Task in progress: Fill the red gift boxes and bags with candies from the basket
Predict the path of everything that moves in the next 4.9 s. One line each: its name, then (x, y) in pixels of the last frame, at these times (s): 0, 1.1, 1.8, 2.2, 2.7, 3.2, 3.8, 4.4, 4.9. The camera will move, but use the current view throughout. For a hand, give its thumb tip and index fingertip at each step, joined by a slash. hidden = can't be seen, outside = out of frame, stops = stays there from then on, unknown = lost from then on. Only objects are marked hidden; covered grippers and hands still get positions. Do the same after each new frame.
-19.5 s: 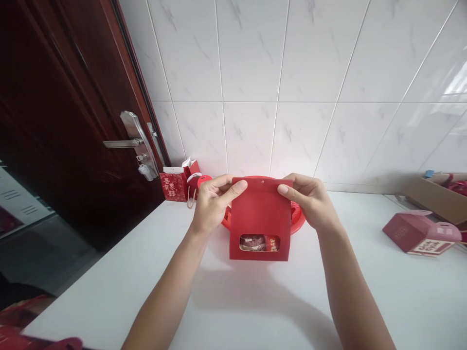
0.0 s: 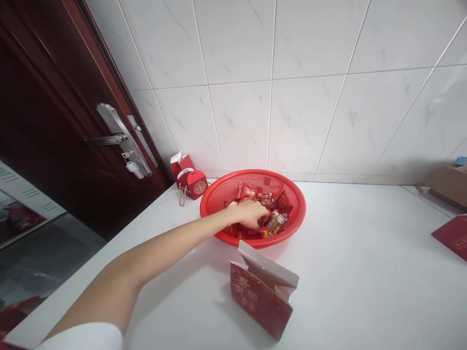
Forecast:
small white wrapped candy: hidden (253, 189) (276, 184) (274, 188) stops
orange-red candy packet: hidden (225, 224) (225, 224) (225, 224) (225, 224) (232, 223) (249, 194) (241, 226) (241, 226)
left hand: (256, 230)/(262, 226) (248, 193)/(256, 179) (243, 206)/(245, 200) (239, 224)/(236, 213) (248, 202)/(248, 202) (229, 234)/(230, 222) (253, 202)/(258, 190) (238, 214)/(239, 211) (252, 195)/(252, 194)

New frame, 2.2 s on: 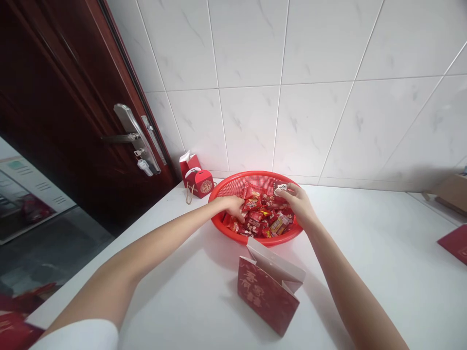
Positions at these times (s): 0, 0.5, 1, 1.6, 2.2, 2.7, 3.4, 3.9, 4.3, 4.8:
orange-red candy packet: (231, 222) (231, 222) (237, 221) (256, 193) (248, 224) (248, 224) (248, 224) (243, 227) (243, 214) (246, 203)
left hand: (244, 223)/(241, 213) (254, 202)/(254, 202) (235, 233)/(236, 221) (260, 202)/(263, 190) (243, 213)/(245, 210) (259, 195)/(258, 194) (262, 203)/(269, 198) (253, 233)/(248, 225) (260, 209)/(243, 205) (254, 192)/(240, 199)

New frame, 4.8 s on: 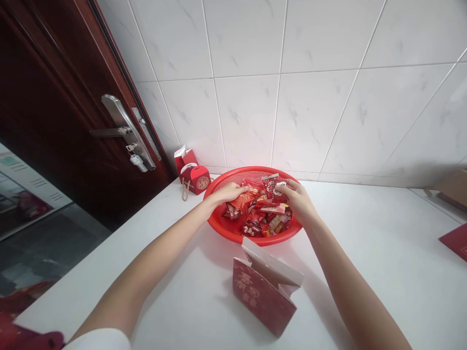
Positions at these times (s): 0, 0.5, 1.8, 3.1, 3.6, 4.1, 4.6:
orange-red candy packet: (243, 200) (250, 193) hidden hidden hidden hidden hidden
small dark red wrapped candy: hidden hidden hidden hidden (258, 205) (266, 185) (268, 190)
left hand: (251, 188)/(237, 195) (249, 200)/(245, 200) (244, 204)/(247, 204) (260, 230)/(262, 229) (260, 213)/(265, 211) (265, 190)/(268, 181) (267, 195)/(271, 187)

